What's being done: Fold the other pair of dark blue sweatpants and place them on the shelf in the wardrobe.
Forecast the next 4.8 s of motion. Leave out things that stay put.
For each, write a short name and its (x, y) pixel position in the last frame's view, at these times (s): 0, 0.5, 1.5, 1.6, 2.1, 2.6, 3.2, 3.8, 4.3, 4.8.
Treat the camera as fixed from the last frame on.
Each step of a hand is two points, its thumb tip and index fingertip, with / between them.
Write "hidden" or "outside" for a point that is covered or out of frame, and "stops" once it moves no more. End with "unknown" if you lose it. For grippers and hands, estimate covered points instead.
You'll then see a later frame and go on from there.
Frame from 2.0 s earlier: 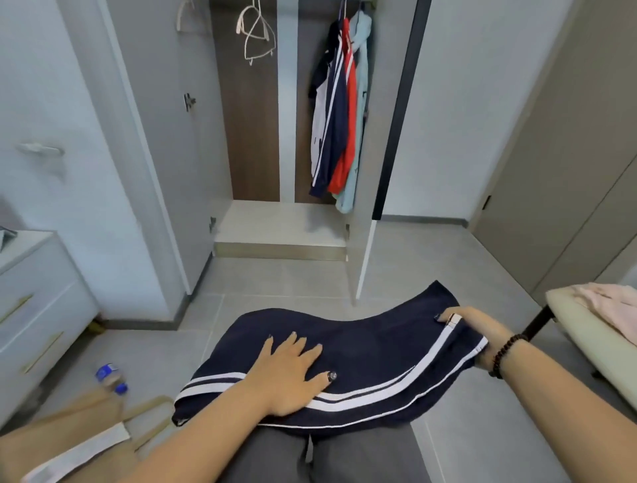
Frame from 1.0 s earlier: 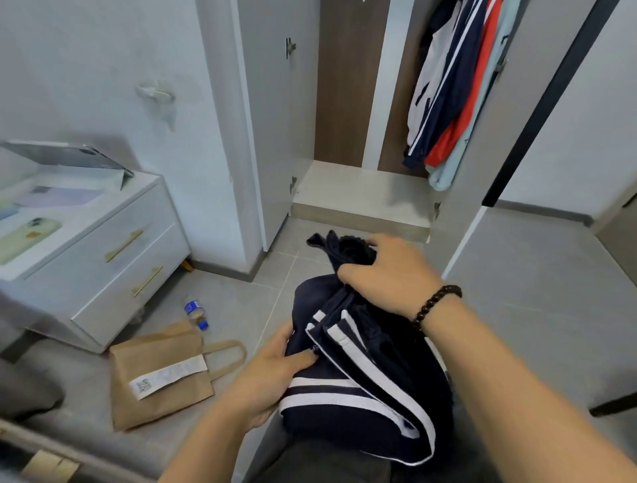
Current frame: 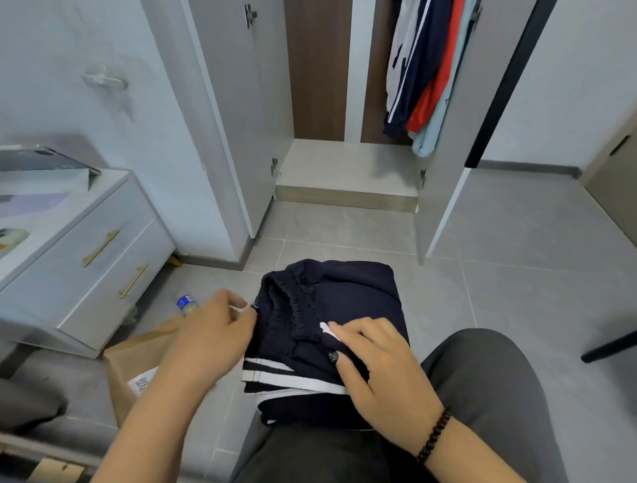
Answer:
dark blue sweatpants with white stripes: (326, 337) (306, 346) (299, 342) (297, 342) (286, 331) (292, 338) (323, 326) (363, 244) (371, 2) outside
left hand: (252, 303)/(249, 308) (355, 275)/(353, 262) (328, 242)/(315, 251) (323, 232)/(316, 236) (253, 318)/(221, 281) (225, 339)/(224, 341) (285, 313)/(291, 319) (328, 226)/(312, 225) outside/(299, 9) outside
right hand: (335, 353)/(322, 322) (381, 371)/(369, 338) (371, 380)/(371, 379) (369, 385)/(364, 378) (296, 346)/(287, 330) (309, 336)/(297, 328) (363, 318)/(356, 312) (393, 243)/(381, 252) outside/(401, 32) outside

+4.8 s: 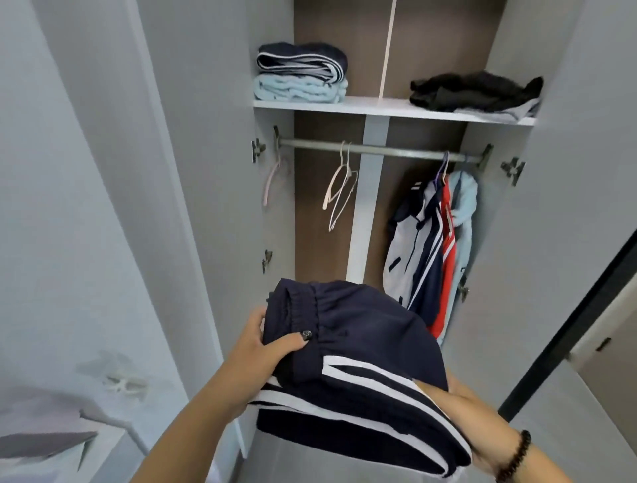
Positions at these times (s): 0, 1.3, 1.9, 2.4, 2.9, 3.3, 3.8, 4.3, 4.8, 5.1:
dark blue sweatpants with white stripes: (358, 373) (358, 16) (313, 32) (318, 29) (324, 33) (326, 34) (316, 45) (310, 45) (309, 38) (307, 41)
left hand: (305, 332)/(290, 309) (321, 7)/(314, 2) (305, 30)/(305, 36) (337, 61)/(346, 48) (332, 56)/(344, 49) (346, 63)/(348, 67) (313, 50)/(301, 44) (310, 52)/(295, 40) (315, 98)/(293, 55) (316, 97)/(294, 56)
right hand: (399, 381)/(398, 337) (370, 33)/(371, 12) (328, 50)/(324, 47) (334, 38)/(335, 44) (335, 49)/(341, 46) (338, 50)/(341, 44) (297, 45)/(289, 43) (323, 65)/(320, 70) (314, 58)/(310, 61) (317, 61)/(318, 65)

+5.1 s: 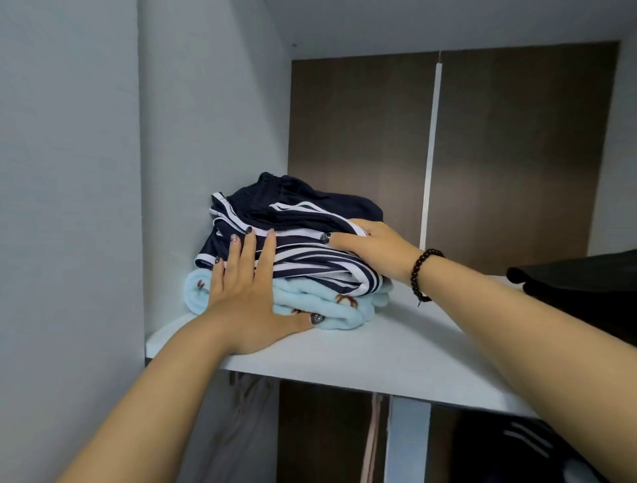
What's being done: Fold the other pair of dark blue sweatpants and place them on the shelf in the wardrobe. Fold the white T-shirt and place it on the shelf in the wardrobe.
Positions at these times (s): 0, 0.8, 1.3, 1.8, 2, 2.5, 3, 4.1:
left hand: (321, 317)/(270, 229) (414, 430)/(385, 354) unknown
right hand: (323, 238)/(326, 243) (509, 471)/(490, 373) unknown

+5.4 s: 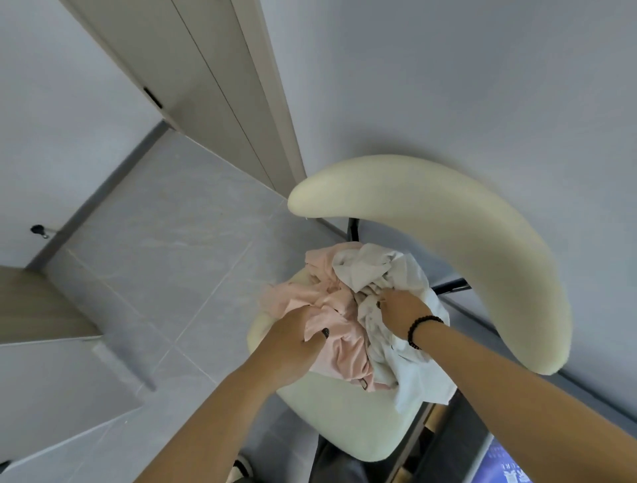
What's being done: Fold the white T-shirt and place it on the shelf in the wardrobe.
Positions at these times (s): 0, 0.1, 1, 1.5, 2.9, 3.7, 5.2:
white T-shirt: (398, 319) (399, 324) outside outside hidden hidden hidden
left hand: (323, 328)/(324, 305) (319, 327)/(321, 304) outside outside unknown
right hand: (384, 299)/(383, 307) (384, 285)/(387, 300) unknown

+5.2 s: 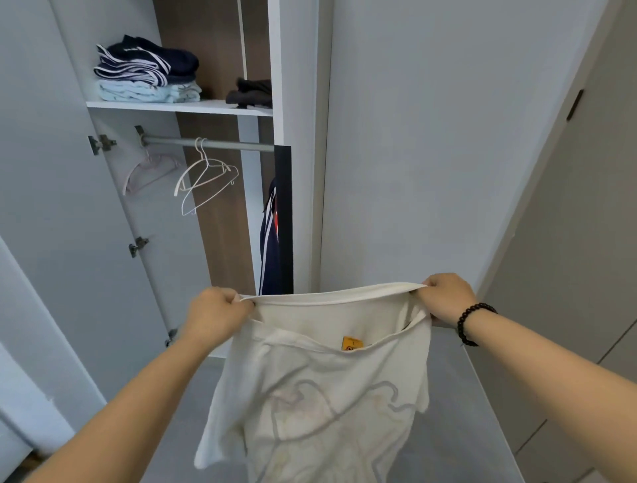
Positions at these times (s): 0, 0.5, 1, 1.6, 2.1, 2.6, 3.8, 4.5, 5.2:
white T-shirt: (323, 393) (348, 372) (370, 378) (325, 379) (326, 355) (316, 358) (302, 359) (298, 368) (266, 419)
left hand: (245, 304)/(232, 316) (308, 288)/(314, 274) (340, 280)/(357, 285) (287, 285)/(292, 282) (250, 239)/(241, 255) (242, 235)/(236, 247) (194, 252)/(201, 254) (180, 251)/(185, 259) (140, 334)/(140, 337)
right hand: (420, 291)/(428, 300) (363, 271)/(362, 274) (370, 318)/(366, 310) (385, 348)/(406, 340) (404, 309)/(426, 298) (417, 300)/(437, 279) (411, 266)/(393, 257) (381, 267)/(380, 274) (358, 348)/(365, 337)

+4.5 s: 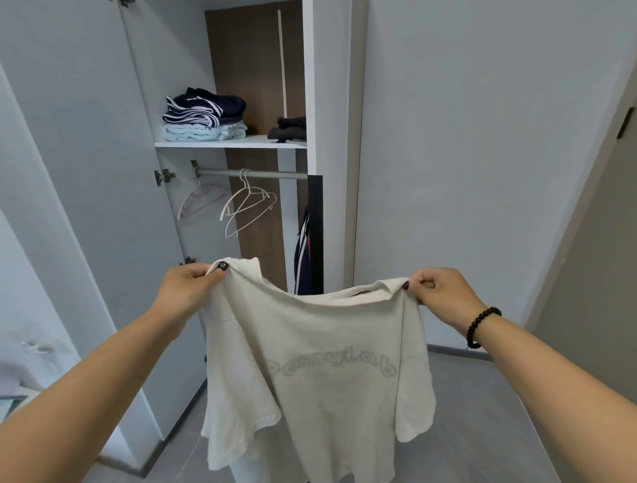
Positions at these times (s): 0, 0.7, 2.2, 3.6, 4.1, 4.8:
white T-shirt: (323, 378) (293, 427) outside hidden hidden outside
left hand: (224, 267)/(229, 274) (188, 339)/(188, 342) outside unknown
right hand: (406, 286)/(404, 292) (384, 366)/(391, 356) (243, 360)/(250, 372) outside outside outside

